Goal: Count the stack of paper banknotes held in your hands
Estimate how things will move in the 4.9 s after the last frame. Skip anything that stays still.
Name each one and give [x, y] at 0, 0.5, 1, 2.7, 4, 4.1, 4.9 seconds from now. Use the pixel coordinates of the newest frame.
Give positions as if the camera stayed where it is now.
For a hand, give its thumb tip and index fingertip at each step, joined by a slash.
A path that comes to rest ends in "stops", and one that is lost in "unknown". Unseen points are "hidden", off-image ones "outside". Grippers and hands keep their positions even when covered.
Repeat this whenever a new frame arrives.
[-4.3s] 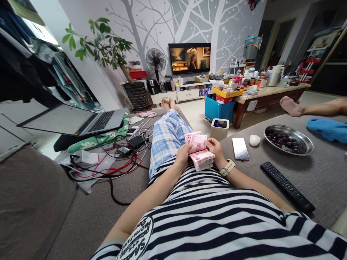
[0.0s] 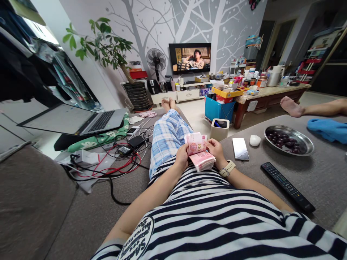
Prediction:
stack of banknotes: [200, 152] [200, 152] [200, 152] [200, 153] [201, 153] [201, 153] [188, 146]
left hand: [190, 142]/[191, 144] [190, 142]/[191, 144] [193, 143]/[193, 144] [192, 142]/[192, 145] [192, 141]/[193, 144] [192, 141]/[193, 143] [177, 135]/[187, 136]
right hand: [204, 141]/[206, 146] [203, 141]/[206, 145] [204, 139]/[207, 144] [205, 139]/[207, 145] [203, 141]/[204, 145] [203, 141]/[204, 145] [234, 158]/[248, 150]

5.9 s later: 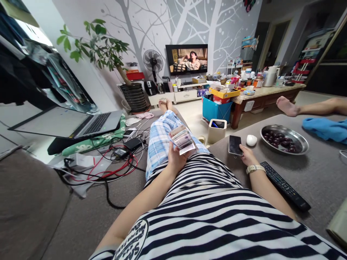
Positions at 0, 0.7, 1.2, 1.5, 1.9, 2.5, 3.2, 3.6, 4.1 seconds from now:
smartphone: hidden [235, 150] [228, 147] [224, 147] [223, 147] [224, 146] [233, 147] [240, 147] [240, 147]
left hand: [172, 140]/[183, 138] [173, 140]/[183, 137] [173, 140]/[185, 137] [174, 140]/[185, 136] [174, 138]/[185, 136] [174, 139]/[184, 136] [178, 139]/[183, 135] [187, 145]/[185, 136] [184, 142]/[188, 141]

